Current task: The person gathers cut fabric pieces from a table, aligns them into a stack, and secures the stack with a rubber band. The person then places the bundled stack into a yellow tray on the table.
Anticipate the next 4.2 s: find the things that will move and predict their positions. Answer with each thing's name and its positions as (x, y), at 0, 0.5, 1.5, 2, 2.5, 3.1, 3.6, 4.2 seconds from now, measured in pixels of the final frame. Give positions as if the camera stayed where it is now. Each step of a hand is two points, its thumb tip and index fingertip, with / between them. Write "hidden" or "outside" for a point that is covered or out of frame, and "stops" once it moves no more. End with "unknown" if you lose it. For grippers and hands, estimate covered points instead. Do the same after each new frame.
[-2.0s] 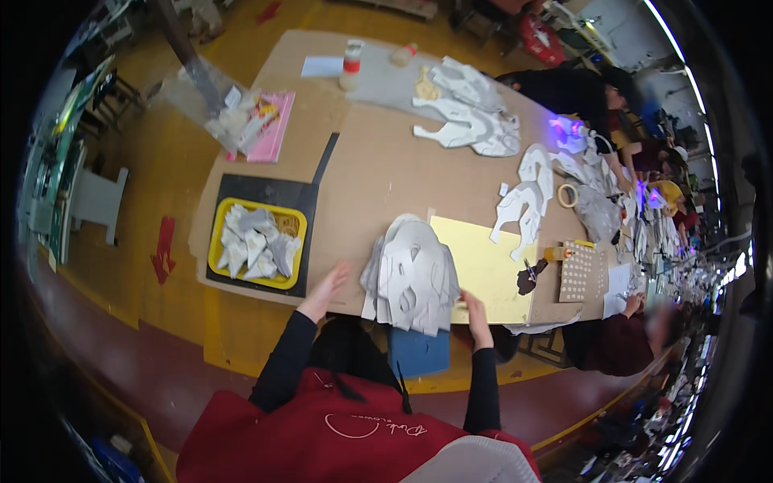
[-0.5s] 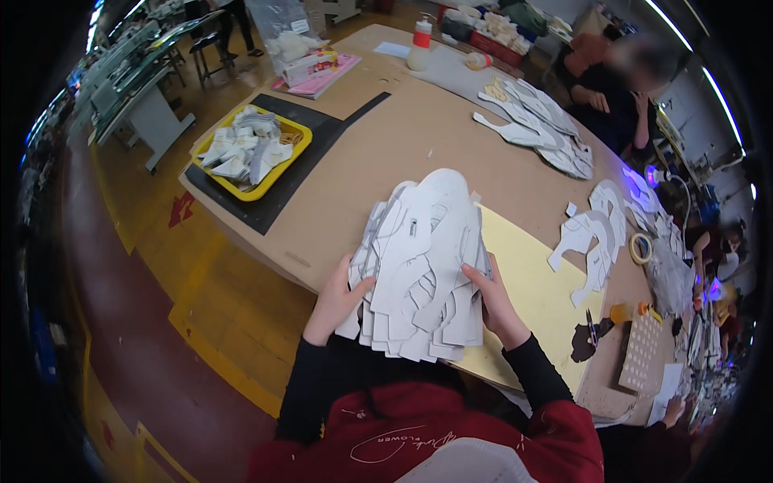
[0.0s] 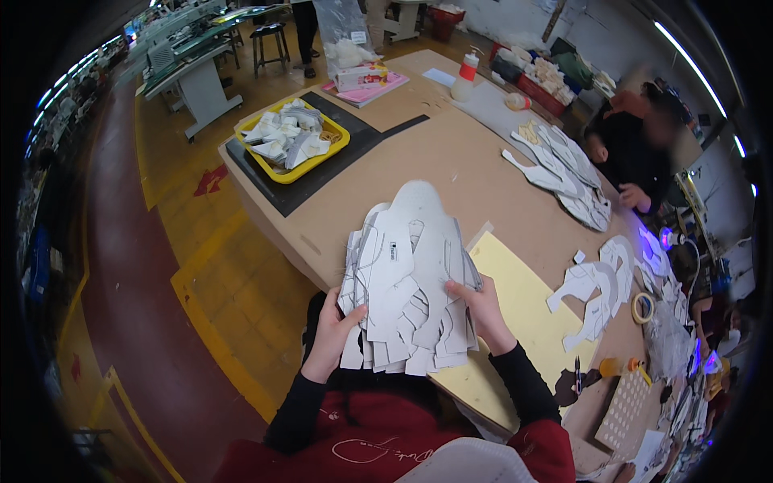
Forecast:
stack of large white shoe upper pieces: (408, 280) (421, 232) (449, 207) (408, 226) (400, 245) (462, 252) (448, 275) (404, 260)
left hand: (363, 305)/(355, 285) (393, 263)/(383, 229) (369, 243)/(369, 237) (419, 261)/(445, 262) (391, 261)/(420, 242) (476, 288)/(466, 277) (477, 306)/(476, 278) (414, 263)/(430, 235)
right hand: (451, 282)/(450, 272) (456, 262)/(451, 239) (485, 233)/(485, 222) (456, 263)/(467, 231) (452, 262)/(473, 211) (542, 273)/(552, 255) (498, 275)/(496, 252) (427, 306)/(468, 219)

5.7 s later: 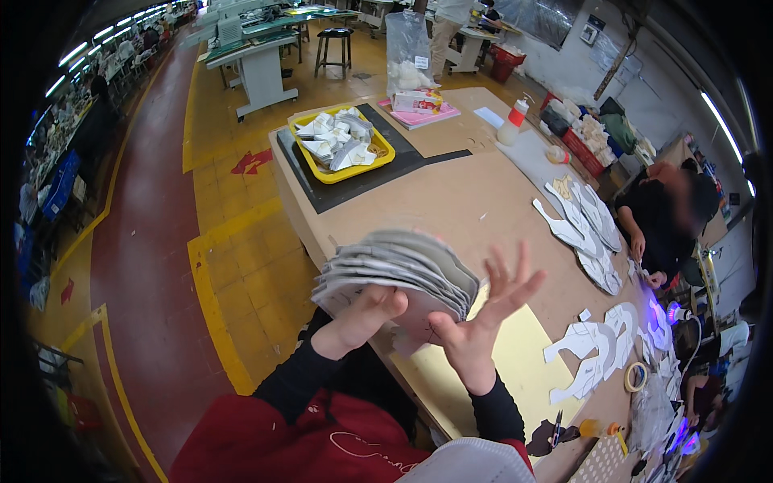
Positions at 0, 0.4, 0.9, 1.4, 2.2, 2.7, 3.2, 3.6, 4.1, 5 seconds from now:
stack of large white shoe upper pieces: (399, 278) (405, 282) (394, 252) (390, 255) (379, 253) (369, 264) (379, 257) (383, 257) (391, 263) (460, 307)
left hand: (400, 291)/(420, 242) (416, 272)/(434, 243) (367, 221)/(410, 225) (352, 222)/(384, 223) (347, 225)/(380, 226) (332, 234)/(369, 235) (344, 230)/(382, 223) (347, 234)/(383, 225) (359, 245)/(395, 235) (508, 317)/(481, 249)
right hand: (404, 325)/(501, 245) (435, 300)/(495, 255) (422, 305)/(441, 266) (461, 286)/(462, 255) (442, 309)/(436, 283) (433, 318)/(428, 298) (440, 307)/(437, 287) (446, 303)/(442, 287) (448, 311)/(449, 297) (490, 294)/(522, 225)

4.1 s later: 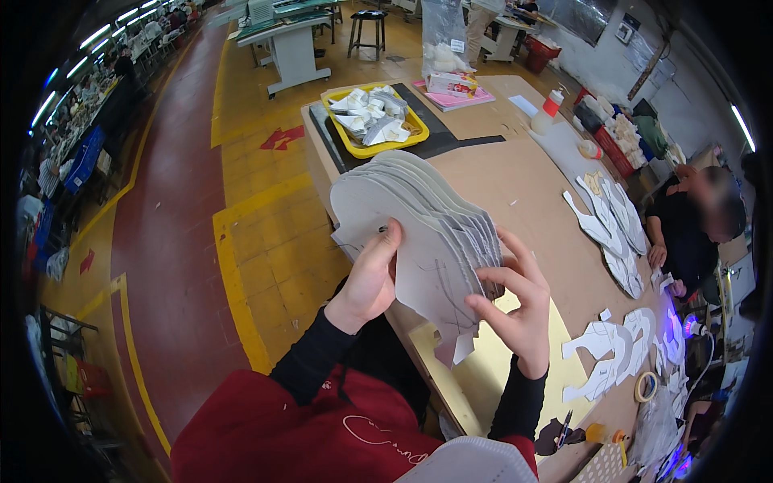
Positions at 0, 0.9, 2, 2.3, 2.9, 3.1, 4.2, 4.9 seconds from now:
stack of large white shoe upper pieces: (420, 239) (487, 290) (491, 269) (491, 302) (487, 294) stops
banded bundle of small grey fabric pieces: (385, 130) (385, 130) (385, 130) (385, 130) (399, 134) (440, 202) (491, 333) (469, 326)
left hand: (391, 217)/(427, 210) (533, 305)/(513, 231) (445, 286)/(447, 261) (392, 166)/(389, 153) (404, 150)/(391, 124) (440, 218)/(442, 185) (452, 302)/(453, 275) (464, 349)/(469, 311)
right hand: (475, 292)/(477, 277) (518, 279)/(555, 212) (525, 259)/(525, 250) (530, 307)/(539, 294) (525, 338)/(539, 322) (517, 339)/(527, 324) (499, 345)/(503, 324) (471, 353)/(495, 340)

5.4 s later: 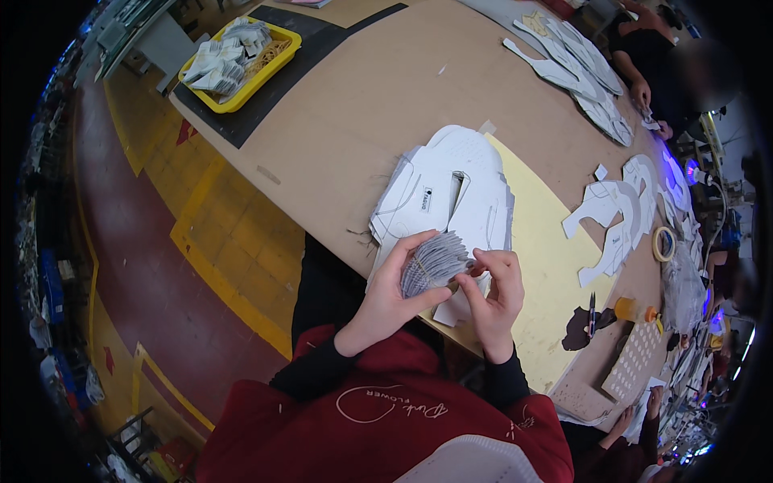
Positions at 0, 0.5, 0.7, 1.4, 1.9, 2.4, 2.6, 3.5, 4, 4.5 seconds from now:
banded bundle of small grey fabric pieces: (435, 262) (428, 267) (424, 265) (402, 256) (417, 263) (423, 262) (428, 263) (422, 262) stops
left hand: (435, 283)/(426, 231) (428, 277)/(420, 224) (424, 271)/(411, 223) (403, 244)/(396, 217) (420, 257)/(410, 222) (425, 262)/(413, 224) (425, 259)/(413, 226) (417, 256)/(414, 227) (415, 254)/(415, 227) (428, 265)/(416, 231)
right hand: (455, 278)/(471, 253) (441, 291)/(447, 279) (438, 291)/(442, 282) (422, 314)/(426, 306) (438, 286)/(452, 268) (441, 282)/(454, 266) (449, 277)/(457, 265) (446, 274)/(450, 263) (437, 278)/(446, 263) (434, 281)/(445, 263)

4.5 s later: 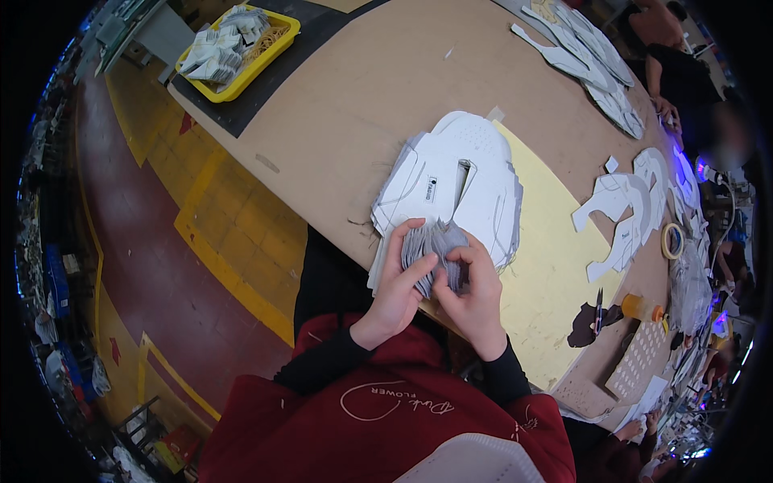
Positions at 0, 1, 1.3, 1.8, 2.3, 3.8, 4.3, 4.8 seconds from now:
banded bundle of small grey fabric pieces: (423, 254) (350, 248) (338, 249) (384, 239) (387, 225) (395, 252) (384, 227) (383, 245)
loose stack of small white fabric pieces: hidden (445, 165) (414, 184) (431, 175) stops
left hand: (432, 257)/(421, 220) (359, 262)/(342, 220) (342, 254)/(340, 222) (368, 247)/(383, 225) (365, 229)/(386, 210) (395, 260)/(373, 238) (370, 242)/(363, 214) (366, 250)/(365, 221)
right hand: (438, 273)/(450, 255) (455, 181)/(461, 155) (406, 188)/(428, 152) (389, 268)/(399, 242) (398, 267)/(401, 256) (374, 321)/(381, 305) (420, 257)/(425, 215) (431, 249)/(437, 248)

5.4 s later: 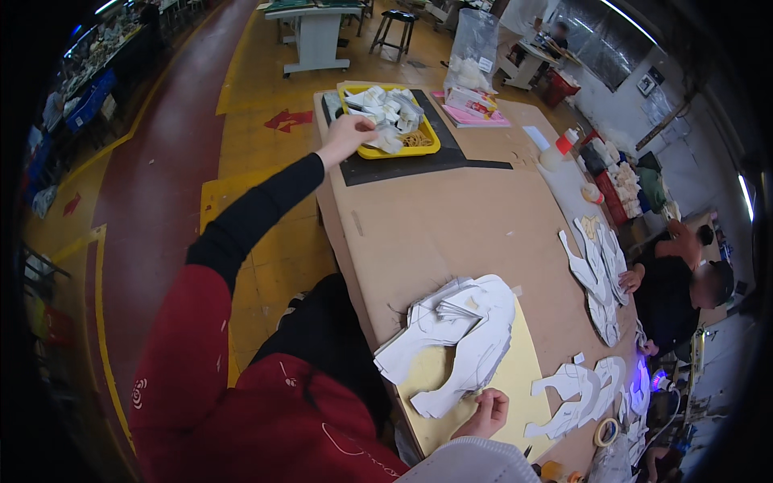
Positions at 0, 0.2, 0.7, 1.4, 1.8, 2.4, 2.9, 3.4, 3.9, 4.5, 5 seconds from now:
banded bundle of small grey fabric pieces: (384, 140) (396, 196) stops
thick banded bundle of pointed fabric pieces: (365, 99) (365, 99) (361, 108) (394, 121) (472, 356) (458, 366) (449, 359) stops
left hand: (374, 136)/(369, 131) (356, 121)/(351, 117) (350, 123)/(345, 112) (355, 128)/(363, 131) (444, 369)/(445, 367) (451, 367)/(460, 340) (440, 370)/(447, 341) (437, 376)/(444, 347) stops
right hand: (488, 392)/(487, 394) (475, 387)/(474, 390) (465, 389)/(464, 390) (477, 405)/(480, 405) (457, 384)/(481, 359) (458, 389)/(456, 374) (443, 388)/(453, 373) (437, 387)/(447, 376) (443, 389)/(448, 382) stops

